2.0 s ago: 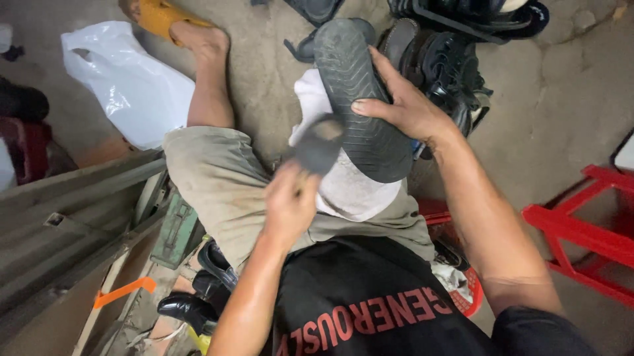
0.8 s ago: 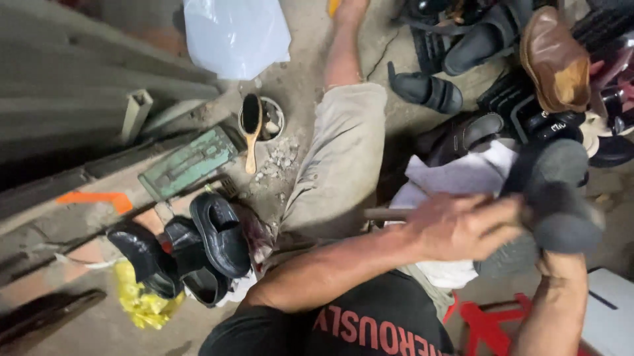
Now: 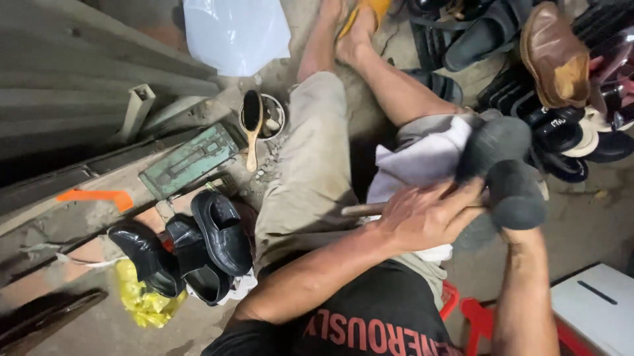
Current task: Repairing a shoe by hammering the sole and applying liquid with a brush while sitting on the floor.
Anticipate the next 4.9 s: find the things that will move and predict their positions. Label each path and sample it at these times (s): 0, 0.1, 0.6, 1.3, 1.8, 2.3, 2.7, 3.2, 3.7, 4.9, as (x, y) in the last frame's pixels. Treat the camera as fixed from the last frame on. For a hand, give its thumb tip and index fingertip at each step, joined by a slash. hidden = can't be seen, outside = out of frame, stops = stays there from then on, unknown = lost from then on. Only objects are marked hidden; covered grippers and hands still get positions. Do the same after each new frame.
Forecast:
rubber mallet with wooden handle: (513, 195) (480, 173) (507, 145) (501, 170) (502, 184) (493, 181) (484, 180) (492, 84) (481, 146) (481, 193)
black shoe with gray treaded sole: (485, 183) (483, 177) (491, 175) (501, 177) (500, 180) (498, 181) (485, 183) (497, 74) (485, 130) (490, 177)
left hand: (476, 208)/(477, 176) (465, 195)/(465, 172) (480, 169)/(483, 150) (462, 189)/(473, 159) (478, 199)/(480, 168) (473, 202)/(472, 168) (443, 193)/(458, 167) (302, 57)/(298, 50) (321, 53)/(308, 35) (304, 54)/(305, 49)
right hand: (497, 197)/(515, 154) (491, 185)/(507, 142) (491, 180)/(497, 168) (494, 176)/(517, 148) (488, 190)/(506, 163) (493, 211)/(513, 169) (504, 194)/(514, 153) (499, 31)/(500, 21) (383, 28)/(371, 30) (370, 2)/(357, 1)

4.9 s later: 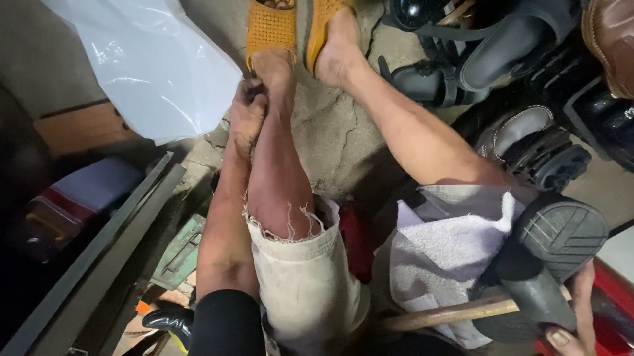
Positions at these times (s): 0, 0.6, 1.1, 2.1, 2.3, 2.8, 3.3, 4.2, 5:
rubber mallet with wooden handle: (530, 292) (527, 292) (530, 294) (545, 301) (522, 295) (511, 291) (516, 292) (540, 295) (581, 313)
black shoe with gray treaded sole: (543, 267) (539, 262) (543, 278) (561, 289) (540, 274) (533, 285) (551, 294) (548, 302) (545, 297)
left hand: (261, 98)/(262, 86) (243, 101)/(233, 86) (244, 242)/(208, 195) (499, 326)/(505, 302) (484, 332)/(482, 330) (478, 327)/(472, 319) (480, 323)/(454, 332) (510, 323)/(509, 301) (533, 336)/(533, 304)
right hand: (331, 3)/(312, 6) (468, 165)/(466, 134) (529, 323)/(589, 251) (562, 337)/(599, 257) (563, 288)/(582, 246) (555, 289)/(577, 243) (559, 299)/(590, 248) (555, 307)/(583, 249) (556, 299)/(585, 253)

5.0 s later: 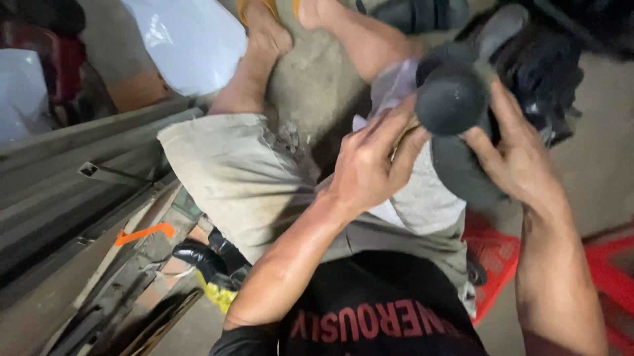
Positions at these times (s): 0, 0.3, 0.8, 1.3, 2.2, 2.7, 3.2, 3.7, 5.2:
rubber mallet with wooden handle: (451, 99) (440, 100) (462, 124) (450, 133) (423, 163) (410, 126) (427, 136) (400, 129) (382, 142)
black shoe with gray treaded sole: (460, 133) (470, 128) (463, 118) (467, 131) (455, 114) (462, 152) (468, 145) (456, 150) (454, 79)
left hand: (416, 134)/(413, 105) (416, 130)/(415, 99) (423, 145)/(426, 115) (422, 153)/(425, 132) (395, 176)/(403, 152) (372, 161)/(373, 157) (395, 169)/(386, 137) (376, 161)/(382, 146) (374, 179)/(360, 194)
right hand: (467, 130)/(485, 76) (462, 142)/(495, 80) (461, 149)/(485, 91) (458, 165)/(500, 121) (464, 142)/(490, 104) (481, 172)/(492, 131) (483, 169)/(496, 130) (496, 197)/(515, 171) (472, 74)/(503, 28)

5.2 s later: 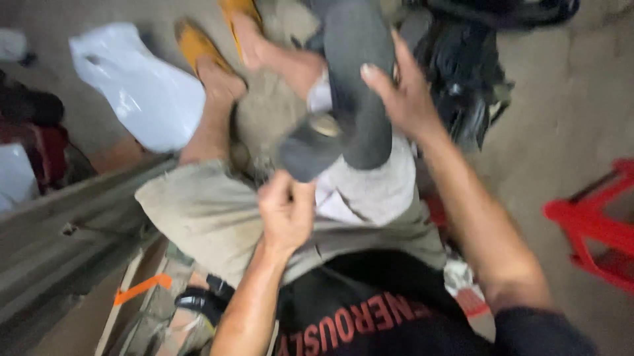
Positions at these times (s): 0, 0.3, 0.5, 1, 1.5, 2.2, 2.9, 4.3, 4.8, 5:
rubber mallet with wooden handle: (309, 148) (329, 134) (322, 124) (339, 130) (331, 138) (334, 134) (328, 140) (337, 135) (334, 141) (294, 131)
black shoe with gray treaded sole: (359, 84) (357, 91) (370, 102) (371, 121) (386, 134) (369, 134) (369, 134) (390, 141) (402, 120) (388, 100)
left hand: (310, 181)/(303, 198) (324, 164)/(321, 159) (312, 162)/(300, 155) (330, 160)/(327, 151) (322, 169)/(322, 168) (330, 156)/(324, 135) (323, 163)/(322, 144) (330, 156)/(326, 154) (327, 165)/(326, 150) (302, 166)/(297, 186)
right hand: (369, 77)/(383, 37) (366, 79)/(386, 42) (370, 81)/(375, 40) (369, 101)/(367, 62) (383, 126)/(377, 83) (382, 237)/(356, 202) (388, 182)/(394, 138) (407, 146)/(408, 96) (429, 98)/(440, 102) (405, 71)/(425, 50)

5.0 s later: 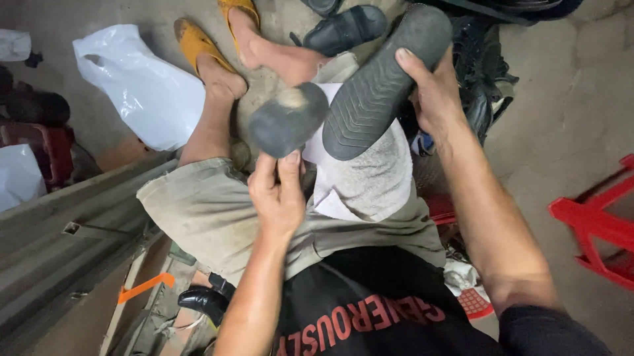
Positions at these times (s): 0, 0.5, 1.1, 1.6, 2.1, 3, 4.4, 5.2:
rubber mallet with wooden handle: (287, 120) (327, 122) (339, 130) (348, 135) (252, 150) (126, 255) (204, 228) (311, 134)
black shoe with gray treaded sole: (384, 85) (372, 87) (375, 83) (372, 85) (375, 86) (471, 107) (390, 110) (383, 110)
left hand: (296, 155)/(292, 176) (317, 150)/(307, 146) (330, 153)/(327, 137) (335, 163)/(330, 141) (252, 171)/(257, 171) (149, 270)/(160, 267) (213, 263)/(220, 289) (305, 167)/(308, 180)
right hand: (402, 54)/(423, 31) (377, 50)/(402, 18) (384, 42)/(414, 5) (388, 45)/(415, 13) (388, 54)/(422, 19) (511, 66)/(466, 31) (417, 52)/(418, 27) (383, 57)/(380, 21)

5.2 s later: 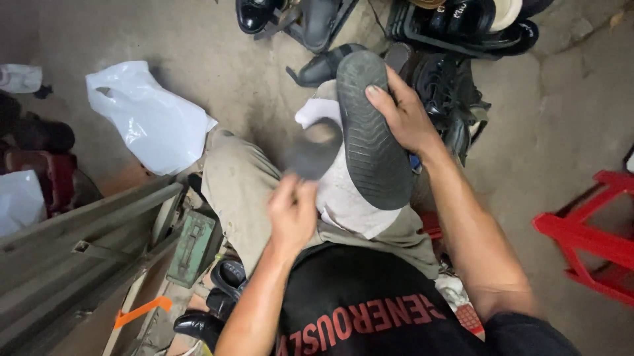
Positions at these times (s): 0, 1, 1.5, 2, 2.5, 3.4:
rubber mallet with wooden handle: (312, 151) (300, 135) (297, 96) (313, 101) (344, 137) (308, 159)
black shoe with gray treaded sole: (372, 131) (374, 153) (366, 157) (367, 156) (356, 130) (342, 177)
left hand: (308, 180)/(310, 192) (298, 162)/(304, 180) (297, 128)/(301, 147) (308, 137)/(310, 139) (319, 170)/(307, 192) (287, 199)/(282, 208)
right hand: (371, 88)/(367, 60) (362, 119)/(360, 80) (344, 139)/(341, 87) (374, 111)/(370, 81) (369, 87)/(367, 69) (343, 133)/(341, 100)

